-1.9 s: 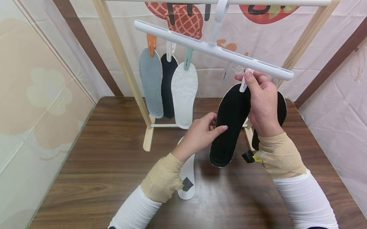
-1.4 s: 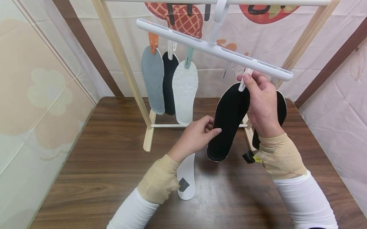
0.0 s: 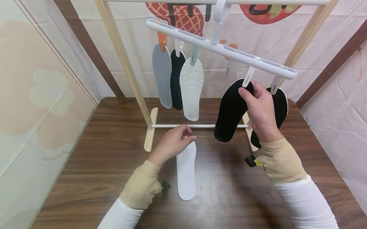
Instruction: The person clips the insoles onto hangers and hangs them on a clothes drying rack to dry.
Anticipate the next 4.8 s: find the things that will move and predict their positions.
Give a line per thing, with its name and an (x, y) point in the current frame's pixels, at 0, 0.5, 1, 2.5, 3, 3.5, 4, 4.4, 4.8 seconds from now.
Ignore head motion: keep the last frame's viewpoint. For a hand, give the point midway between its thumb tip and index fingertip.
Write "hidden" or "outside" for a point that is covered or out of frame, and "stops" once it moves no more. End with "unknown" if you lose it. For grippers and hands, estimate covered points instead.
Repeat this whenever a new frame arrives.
black insole: (232, 110) (233, 106) (233, 105) (241, 102) (242, 102) (241, 101) stops
left hand: (186, 135) (178, 141) (174, 147) (172, 158) (173, 157) (174, 156) stops
right hand: (232, 88) (230, 93) (229, 99) (227, 117) (227, 123) (227, 125) (226, 128) (226, 131) (226, 136)

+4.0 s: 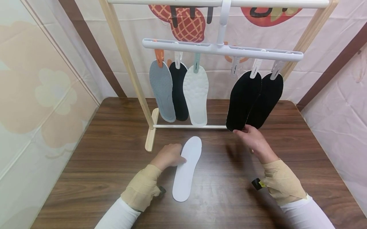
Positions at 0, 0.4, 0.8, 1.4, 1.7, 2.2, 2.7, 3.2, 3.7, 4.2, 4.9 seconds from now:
white flat insole: (187, 168) (187, 168) (187, 168) (188, 167) (189, 167) (189, 166) (190, 164) (192, 163) (194, 160) (196, 159) (197, 156)
left hand: (175, 157) (176, 156) (177, 155) (178, 155) (179, 155) (181, 154) (181, 153) (183, 152) (186, 148) stops
right hand: (227, 129) (227, 132) (227, 137) (225, 137) (224, 132) (223, 128) (223, 126) (222, 123) (222, 119) (222, 116) (222, 111)

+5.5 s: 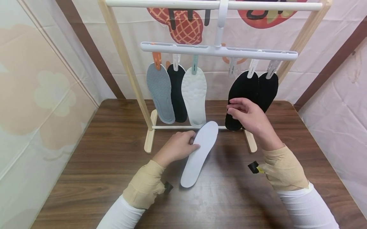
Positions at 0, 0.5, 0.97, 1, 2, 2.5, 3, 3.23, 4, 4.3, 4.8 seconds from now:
white flat insole: (199, 154) (201, 151) (202, 148) (202, 148) (204, 143) (205, 140) (206, 137) (206, 135) (208, 132) (209, 131) (210, 129)
left hand: (189, 144) (190, 142) (191, 139) (191, 139) (192, 135) (192, 132) (193, 129) (193, 128) (196, 123) (197, 121) (198, 120)
right hand: (221, 106) (223, 101) (223, 97) (223, 96) (225, 86) (225, 82) (224, 80) (223, 78) (224, 73) (222, 72) (222, 65)

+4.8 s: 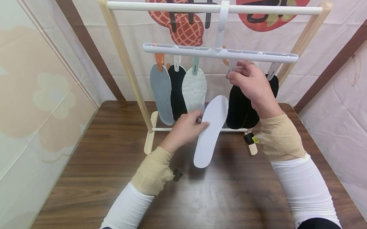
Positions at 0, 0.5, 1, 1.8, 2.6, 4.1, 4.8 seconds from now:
white flat insole: (210, 131) (212, 128) (212, 123) (216, 117) (221, 112) (218, 107) (218, 106)
left hand: (199, 122) (199, 119) (199, 115) (202, 111) (206, 106) (202, 109) (199, 113)
right hand: (223, 67) (222, 61) (221, 64) (221, 64) (221, 64) (219, 76) (217, 100)

